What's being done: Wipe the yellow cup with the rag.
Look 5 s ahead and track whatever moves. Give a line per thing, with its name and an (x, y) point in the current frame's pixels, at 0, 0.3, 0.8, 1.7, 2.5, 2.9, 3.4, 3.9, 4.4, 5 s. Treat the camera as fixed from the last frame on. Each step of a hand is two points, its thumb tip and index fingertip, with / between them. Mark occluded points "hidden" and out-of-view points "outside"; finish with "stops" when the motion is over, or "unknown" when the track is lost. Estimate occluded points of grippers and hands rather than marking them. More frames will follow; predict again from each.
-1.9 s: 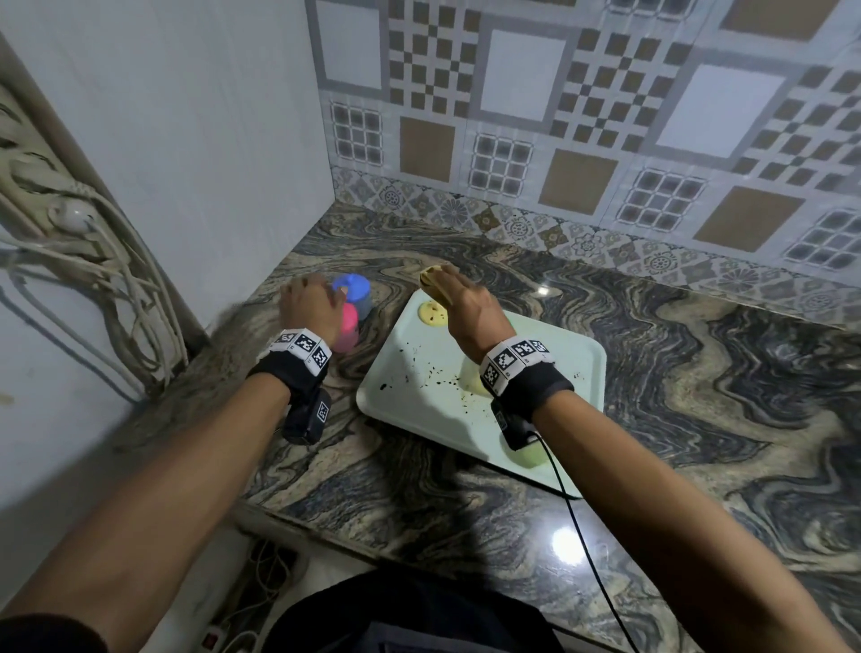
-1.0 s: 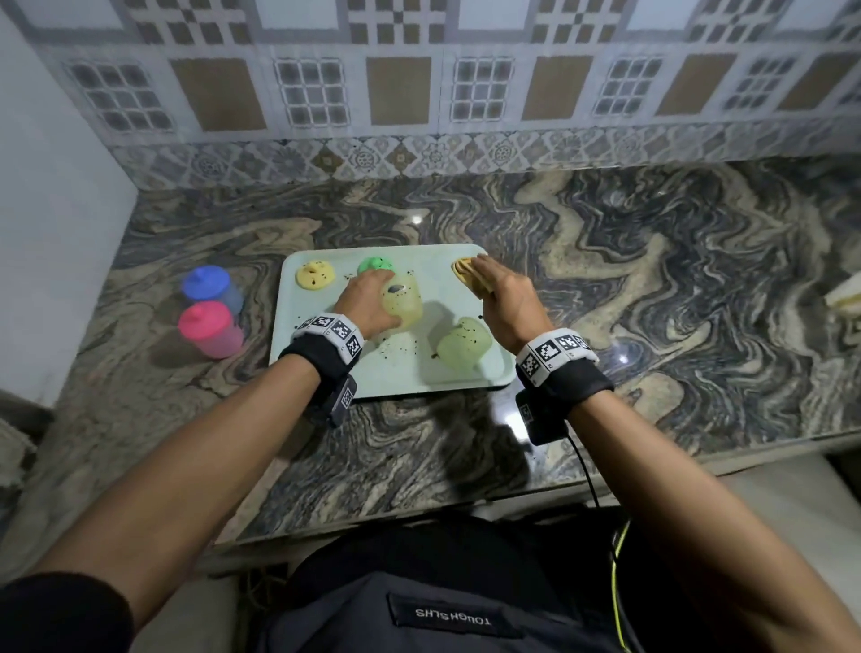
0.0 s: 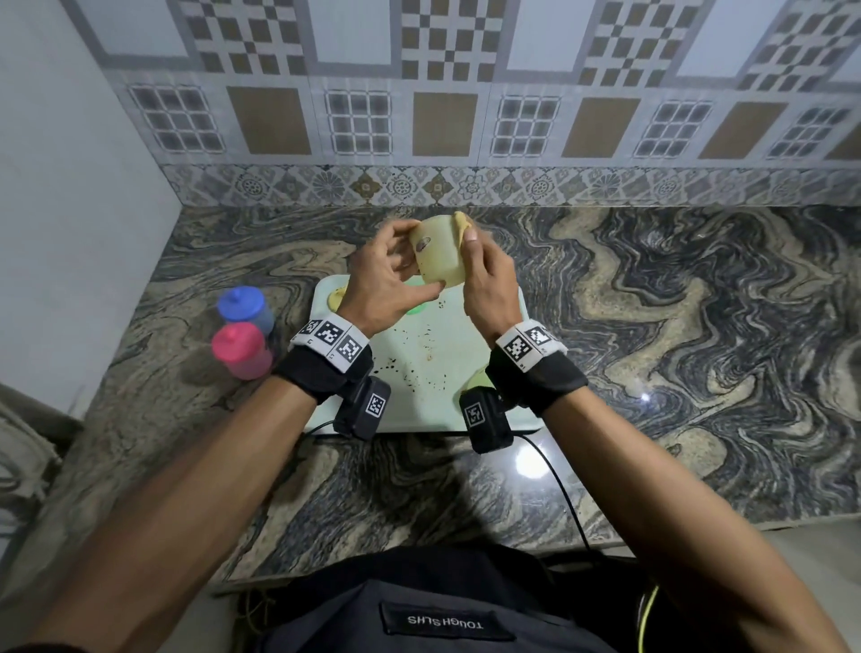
translucent yellow cup: (439, 249) (438, 232) (437, 216) (456, 195) (468, 184) (470, 178) (463, 178) (459, 187) stops
folded yellow rag: (463, 224) (467, 207) (468, 192) (490, 168) (508, 158) (508, 151) (498, 146) (489, 156) (481, 161) (492, 172)
left hand: (443, 291)/(421, 232) (460, 271)/(439, 207) (456, 255)/(428, 194) (469, 237)/(435, 165) (485, 233)/(455, 143) (486, 225)/(457, 136) (483, 225)/(456, 129) (476, 224)/(440, 159) (473, 238)/(442, 172) (476, 234)/(453, 154)
right hand: (468, 230)/(463, 216) (469, 217)/(469, 193) (484, 205)/(465, 187) (498, 179)/(487, 161) (519, 176)/(499, 153) (521, 166)/(499, 142) (510, 164)/(495, 139) (501, 166)/(486, 147) (489, 192)/(489, 146) (498, 185)/(481, 156)

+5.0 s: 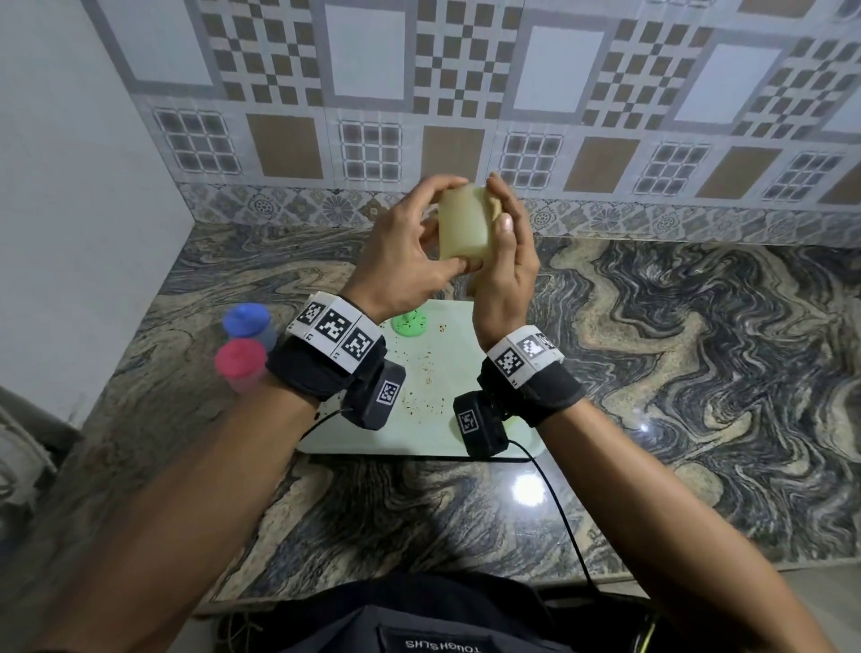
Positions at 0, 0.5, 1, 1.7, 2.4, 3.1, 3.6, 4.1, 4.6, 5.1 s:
translucent yellow cup: (464, 224) (470, 213) (473, 203) (475, 201) (454, 207) (461, 217) (458, 219) (446, 227) (447, 239) (446, 244)
folded yellow rag: (495, 207) (504, 195) (510, 184) (518, 187) (493, 193) (495, 196) (496, 201) (472, 209) (475, 216) (473, 207)
left hand: (478, 265)/(459, 189) (486, 259)/(450, 191) (481, 244)/(451, 162) (483, 206)/(442, 142) (448, 216)/(437, 163) (462, 219)/(456, 170) (465, 230)/(456, 172) (467, 248)/(450, 191) (454, 237)/(442, 220) (458, 258)/(444, 216)
right hand: (500, 220)/(486, 191) (511, 207)/(499, 178) (512, 193)/(502, 162) (519, 200)/(512, 168) (496, 208)/(475, 178) (499, 203)/(476, 184) (498, 216)/(480, 190) (480, 222)/(462, 196) (484, 227)/(463, 202) (489, 221)/(467, 191)

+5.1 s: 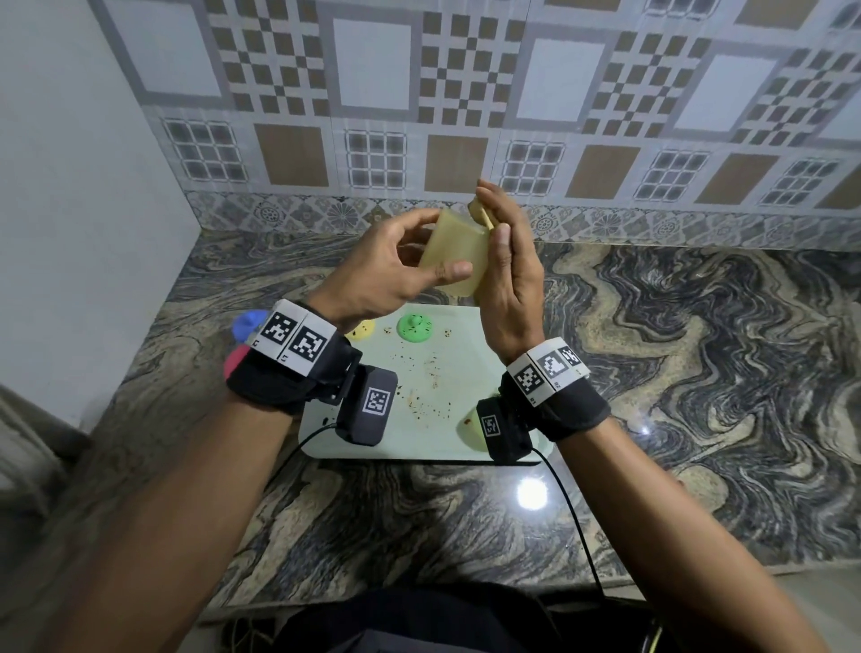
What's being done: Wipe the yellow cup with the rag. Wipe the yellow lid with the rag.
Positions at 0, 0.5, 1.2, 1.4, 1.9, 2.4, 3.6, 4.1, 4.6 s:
translucent yellow cup: (456, 252) (422, 294) (259, 402) (236, 439) (244, 405) stops
yellow lid with knob: (363, 329) (363, 329) (363, 329) (363, 329) (363, 329) (362, 328) (401, 290) (399, 294) (399, 260)
folded yellow rag: (483, 215) (437, 251) (401, 320) (392, 344) (408, 341) (448, 303) (418, 278) (429, 269) (416, 269)
left hand: (469, 265)/(454, 224) (437, 300)/(411, 267) (291, 411)/(242, 395) (272, 450)/(213, 443) (281, 418)/(228, 405) (362, 342)/(356, 323) (411, 305)/(401, 284) (393, 298)/(395, 281) (404, 270)/(400, 260)
right hand: (499, 230)/(477, 200) (454, 262)/(433, 234) (404, 326)/(397, 310) (397, 352)/(390, 334) (414, 347)/(406, 330) (450, 308)/(446, 295) (422, 277)/(418, 271) (437, 266)/(429, 261) (415, 272)/(416, 266)

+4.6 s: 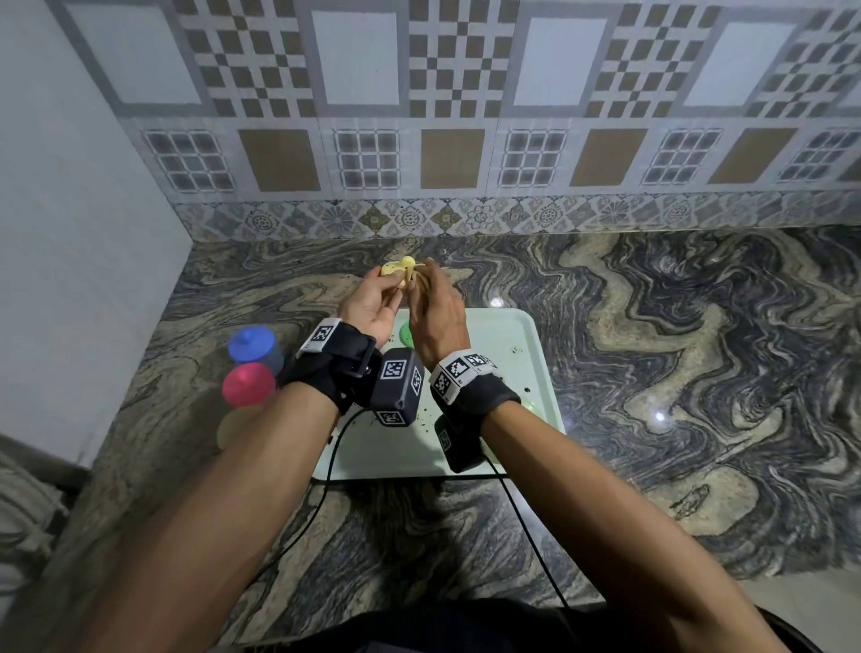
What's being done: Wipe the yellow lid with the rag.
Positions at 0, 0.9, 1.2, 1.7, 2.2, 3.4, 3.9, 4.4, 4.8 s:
yellow lid with knob: (397, 268) (405, 256) (404, 244) (407, 240) (407, 249) (396, 238) (407, 248) (404, 226) (408, 229)
folded yellow rag: (416, 277) (420, 245) (425, 229) (427, 234) (421, 222) (421, 223) (434, 220) (425, 212) (433, 217)
left hand: (403, 278)/(398, 268) (397, 262)/(397, 241) (387, 234)/(392, 228) (409, 263)/(399, 235) (398, 266)/(397, 228) (391, 248)/(385, 226) (388, 252)/(393, 227) (388, 206)/(393, 203) (407, 246)/(397, 209)
right hand: (414, 280)/(416, 274) (428, 253)/(419, 230) (427, 236)/(423, 214) (429, 245)/(431, 220) (422, 222)/(424, 201) (421, 241)/(416, 223) (445, 226)/(436, 206) (434, 222)/(426, 197) (439, 223)/(435, 204)

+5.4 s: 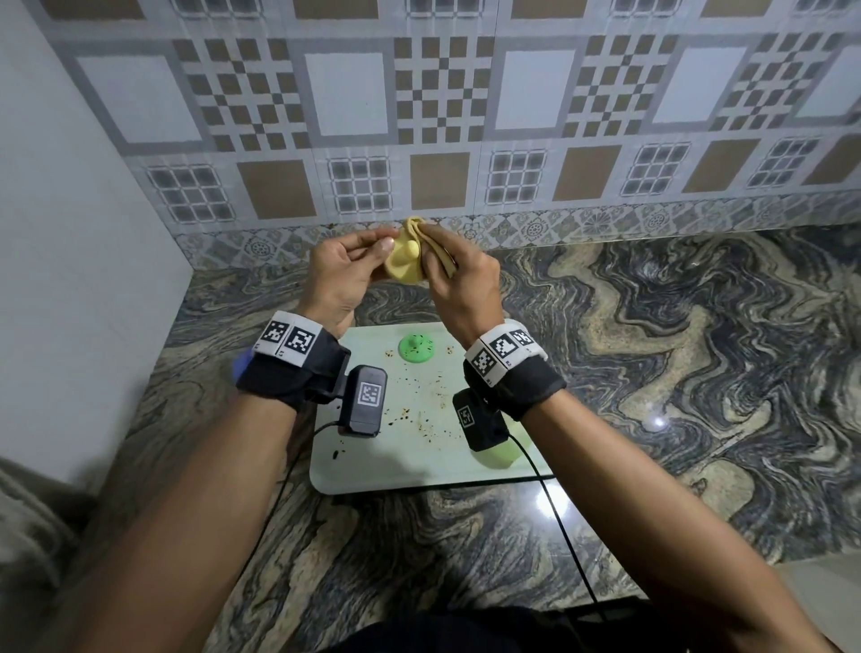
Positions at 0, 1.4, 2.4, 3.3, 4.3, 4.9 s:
yellow lid with knob: (404, 257) (398, 244) (401, 244) (408, 236) stops
folded yellow rag: (425, 238) (418, 228) (419, 238) (428, 224) (442, 244) (427, 240)
left hand: (391, 245)/(396, 236) (387, 243)/(386, 232) (385, 236)/(385, 226) (390, 230)/(390, 217) (391, 234)/(389, 219) (393, 231)/(390, 211)
right hand: (427, 250)/(422, 224) (425, 246)/(420, 223) (436, 245)/(415, 232) (452, 235)/(437, 219) (428, 246)/(430, 232) (430, 241)/(423, 229)

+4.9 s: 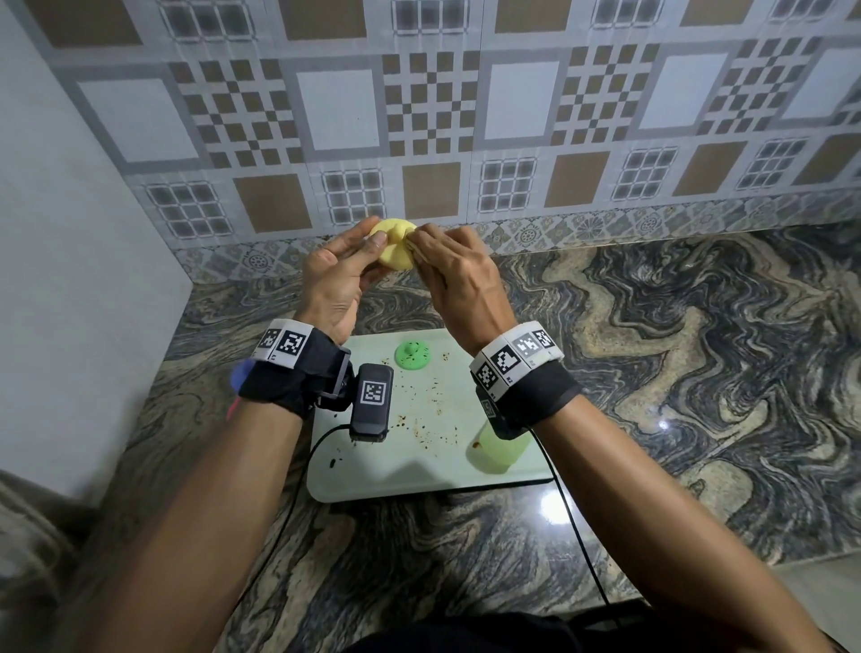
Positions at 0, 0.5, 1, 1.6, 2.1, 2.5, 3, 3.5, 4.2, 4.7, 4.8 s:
yellow lid with knob: (393, 242) (390, 236) (394, 227) (380, 229) (403, 259) (410, 251) (415, 258) (406, 244) (399, 246) (403, 266) (403, 265)
folded yellow rag: (414, 249) (420, 233) hidden hidden (459, 205) (446, 217) (462, 218) (434, 233) (425, 244) (430, 234) (411, 234)
left hand: (382, 241)/(379, 222) (379, 233)/(377, 215) (381, 226)/(379, 208) (367, 229)/(364, 212) (383, 255)/(390, 240) (388, 250)/(392, 235) (395, 249)/(401, 234) (411, 261)/(403, 232) (390, 248)/(390, 221) (388, 264)/(393, 251) (386, 265)/(388, 253)
right hand: (417, 250)/(411, 238) (419, 231)/(419, 208) (417, 252)/(408, 228) (405, 243)/(395, 221) (458, 196)/(453, 202) (451, 203)/(443, 218) (473, 208)/(458, 199) (426, 240)/(430, 214) (431, 249)/(421, 221) (447, 240)/(432, 219) (434, 251)/(415, 230)

